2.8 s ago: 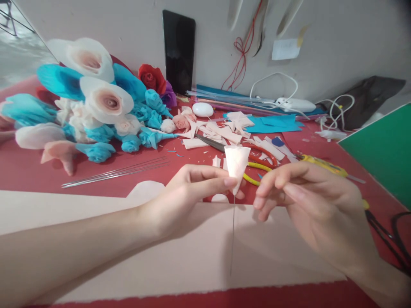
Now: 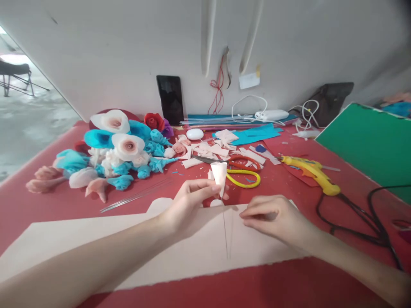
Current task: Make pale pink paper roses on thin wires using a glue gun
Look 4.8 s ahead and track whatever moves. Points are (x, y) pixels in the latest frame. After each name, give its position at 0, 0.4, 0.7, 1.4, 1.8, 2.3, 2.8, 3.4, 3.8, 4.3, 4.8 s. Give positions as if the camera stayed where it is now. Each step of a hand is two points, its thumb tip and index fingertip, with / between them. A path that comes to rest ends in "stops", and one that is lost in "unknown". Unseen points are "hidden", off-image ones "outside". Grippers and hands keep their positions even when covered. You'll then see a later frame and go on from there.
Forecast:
pale pink paper rose on a thin wire: (220, 175) (220, 176) (229, 190) (235, 209) (236, 208) (233, 195) (246, 211) (234, 210) (220, 180) (209, 190) (210, 187)
left hand: (223, 186)/(223, 197) (223, 187)/(225, 201) (233, 206)/(234, 219) (240, 225)/(241, 237) (238, 226)/(238, 233) (238, 216)/(241, 221) (235, 208)/(234, 199) (234, 205)/(238, 206) (232, 202)/(226, 198) (195, 191)/(198, 190) (195, 206)/(191, 209)
right hand: (243, 221)/(238, 222) (243, 212)/(243, 218) (224, 162)/(223, 169) (196, 167)/(198, 170) (194, 170)/(198, 171) (203, 167)/(198, 147) (222, 203)/(221, 205) (219, 207)/(216, 208) (217, 200)/(229, 217) (215, 208)/(220, 219) (216, 195)/(211, 217)

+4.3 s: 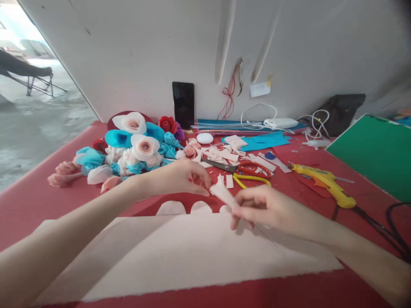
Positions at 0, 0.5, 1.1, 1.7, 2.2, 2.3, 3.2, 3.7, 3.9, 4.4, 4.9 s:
pale pink paper rose on a thin wire: (223, 193) (223, 191) (224, 190) (223, 190) (224, 190) (224, 190) (230, 175) (245, 186) (246, 187) stops
pale pink paper petal: (201, 208) (201, 208) (200, 210) (199, 210) (199, 211) (199, 211) (224, 189) (237, 203) stops
left hand: (209, 193)/(211, 193) (207, 209)/(203, 211) (206, 206)/(205, 211) (205, 207)/(207, 211) (203, 207)/(206, 212) (204, 207)/(207, 212) (216, 181)/(218, 179) (204, 210)/(203, 213) (203, 215)/(207, 215) (199, 222)/(205, 222) (197, 220)/(204, 220)
right hand: (231, 212)/(235, 223) (230, 199)/(224, 221) (231, 198)/(225, 221) (231, 197)/(225, 219) (232, 198)/(225, 220) (231, 198)/(225, 220) (237, 184)/(229, 189) (254, 197)/(247, 202) (254, 198)/(246, 201) (253, 202)/(244, 203) (252, 202)/(243, 204)

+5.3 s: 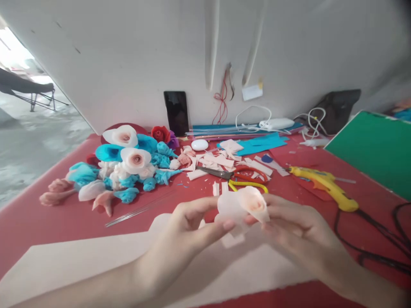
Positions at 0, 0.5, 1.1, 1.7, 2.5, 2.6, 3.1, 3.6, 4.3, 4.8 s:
pale pink paper rose on a thin wire: (255, 205) (274, 225) (269, 197) (267, 190) (268, 192) (268, 192) (266, 191) (259, 189) (251, 206) (246, 207)
pale pink paper petal: (232, 208) (278, 196) (265, 177) (251, 184) (251, 187) (251, 188) (249, 191) (276, 196) (272, 209) (269, 213)
left hand: (235, 224)/(245, 212) (272, 192)/(307, 220) (272, 215)/(298, 208) (264, 204)/(288, 212) (270, 209)/(274, 217) (269, 210)/(273, 219) (266, 206)/(268, 223) (262, 208)/(268, 210) (270, 237)/(266, 240) (263, 238)/(263, 235)
right hand: (254, 223)/(242, 218) (264, 230)/(257, 258) (266, 216)/(262, 249) (265, 206)/(263, 237) (261, 210)/(254, 235) (259, 210)/(250, 231) (259, 213)/(254, 235) (256, 214)/(263, 240) (258, 232)/(263, 259) (257, 235)/(269, 261)

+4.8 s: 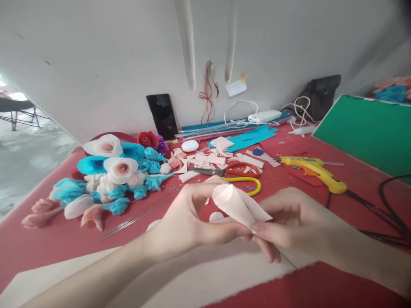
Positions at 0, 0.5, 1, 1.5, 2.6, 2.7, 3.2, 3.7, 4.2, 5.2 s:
pale pink paper rose on a thin wire: (232, 204) (236, 228) (244, 231) (251, 233) hidden hidden (227, 192) (228, 207) (245, 215) (238, 219)
pale pink paper petal: (255, 208) (251, 225) (248, 243) (248, 245) hidden hidden hidden hidden (247, 211) (247, 215)
left hand: (250, 234)/(250, 231) (251, 239)/(259, 229) (239, 235)/(260, 234) (245, 236)/(264, 240) (212, 206)/(212, 214) (211, 206)/(208, 212) (226, 195)/(231, 191) (235, 210)/(242, 208) (237, 213)/(248, 222) (241, 221)/(254, 228)
right hand: (244, 232)/(257, 256) (248, 242)/(257, 257) (258, 241)/(269, 273) (253, 247)/(260, 266) (192, 218)/(186, 218) (190, 214)/(187, 218) (218, 149)/(222, 157) (237, 163)/(224, 143) (263, 220)/(240, 204) (255, 224)/(250, 228)

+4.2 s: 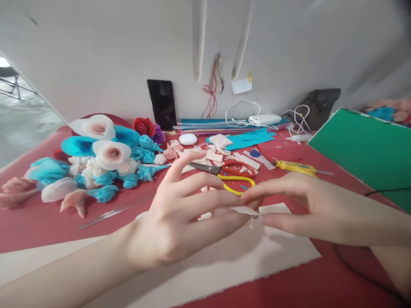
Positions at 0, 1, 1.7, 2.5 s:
pale pink paper rose on a thin wire: (241, 214) (234, 217) stops
left hand: (234, 211)/(244, 221) (237, 219)/(250, 227) (239, 219)/(244, 230) (231, 219)/(240, 228)
right hand: (258, 220)/(237, 203) (252, 224)/(246, 227) (251, 224)/(241, 222) (251, 209)/(240, 205)

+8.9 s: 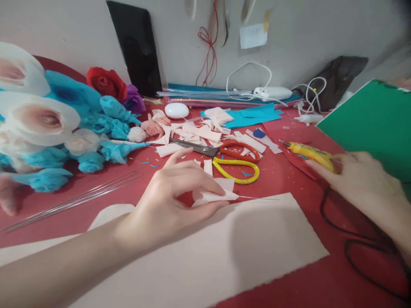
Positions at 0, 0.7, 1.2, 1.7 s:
pale pink paper rose on a thin wire: (215, 197) (216, 199) (217, 205) (218, 206)
pale pink paper petal: (223, 185) (225, 186) (228, 189) (231, 191)
yellow glue gun: (318, 157) (299, 163) stops
left hand: (221, 198)/(221, 201) (222, 201)/(223, 203) (226, 203)/(228, 206) (227, 204)/(230, 207)
right hand: (309, 161)/(327, 165) (253, 220)/(233, 206) (250, 209)/(236, 203) (253, 202)/(242, 207)

